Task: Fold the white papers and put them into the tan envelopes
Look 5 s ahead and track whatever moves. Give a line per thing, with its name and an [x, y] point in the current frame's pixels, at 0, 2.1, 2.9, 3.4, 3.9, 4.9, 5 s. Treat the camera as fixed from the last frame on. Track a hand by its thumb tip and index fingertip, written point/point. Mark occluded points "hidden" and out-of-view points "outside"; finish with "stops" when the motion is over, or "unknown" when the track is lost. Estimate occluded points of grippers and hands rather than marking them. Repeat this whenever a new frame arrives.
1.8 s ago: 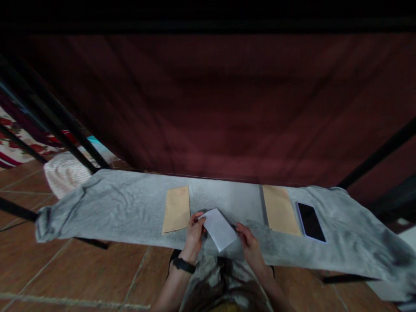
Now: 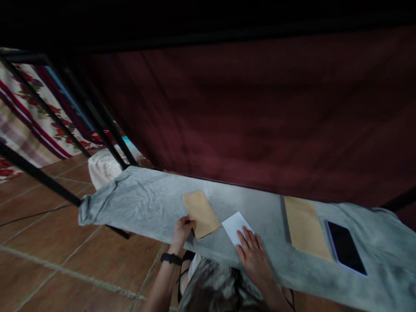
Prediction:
folded white paper: [238, 231] [248, 227] [248, 227] [248, 227] [248, 227] [250, 236] [250, 244]
tan envelope: [202, 213] [231, 237] [240, 259] [244, 268] [221, 250] [198, 244] [199, 246]
left hand: [196, 220]/[193, 219] [237, 255]/[239, 223] [245, 275]/[256, 255] [230, 280]/[243, 252] [223, 264]/[228, 234] [203, 256]/[201, 228] [203, 258]/[202, 229]
right hand: [241, 248]/[237, 233] [256, 238]/[253, 235] [260, 262]/[255, 254] [269, 263]/[266, 253] [252, 238]/[249, 236] [256, 230]/[255, 230] [253, 235]/[250, 235]

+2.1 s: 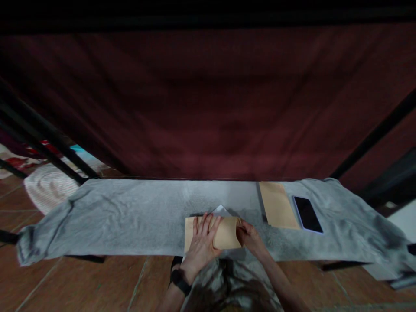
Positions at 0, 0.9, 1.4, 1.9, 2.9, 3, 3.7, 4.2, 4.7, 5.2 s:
folded white paper: [221, 213] [221, 213] [221, 213] [221, 213] [224, 229] [225, 237] [235, 223] [236, 240] [236, 235] [236, 231]
tan envelope: [213, 233] [222, 252] [227, 259] [204, 249] [181, 249] [181, 251] [187, 250] [189, 249] [197, 243] [203, 243]
left hand: [221, 248]/[219, 218] [229, 265]/[237, 244] [215, 274]/[224, 245] [208, 261]/[208, 232] [187, 259]/[182, 232] [188, 261]/[183, 233] [192, 266]/[187, 234] [194, 264]/[191, 233] [204, 258]/[199, 227] [209, 258]/[206, 226]
right hand: [236, 228]/[233, 226] [240, 249]/[236, 243] [248, 248]/[245, 239] [232, 229]/[229, 228] [235, 221]/[234, 221] [233, 226]/[231, 227] [241, 217]/[237, 218] [235, 228]/[234, 229] unknown

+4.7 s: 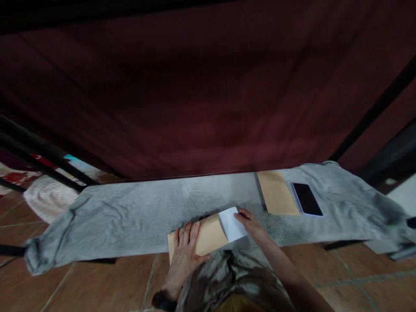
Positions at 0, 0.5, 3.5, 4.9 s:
tan envelope: [198, 238] [204, 237] [208, 207] [207, 210]
left hand: [207, 251]/[199, 223] [212, 251]/[206, 221] [202, 218]/[196, 210] [216, 202]/[214, 192]

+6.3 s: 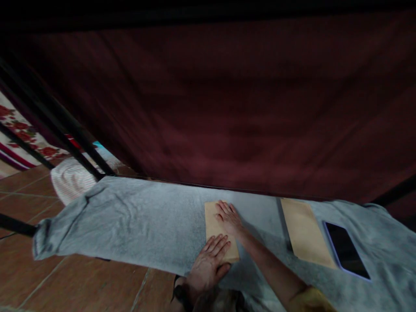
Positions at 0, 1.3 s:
left hand: [228, 268]/[233, 245] [227, 231]/[227, 217]
right hand: [217, 216]/[216, 206] [235, 269]/[229, 251]

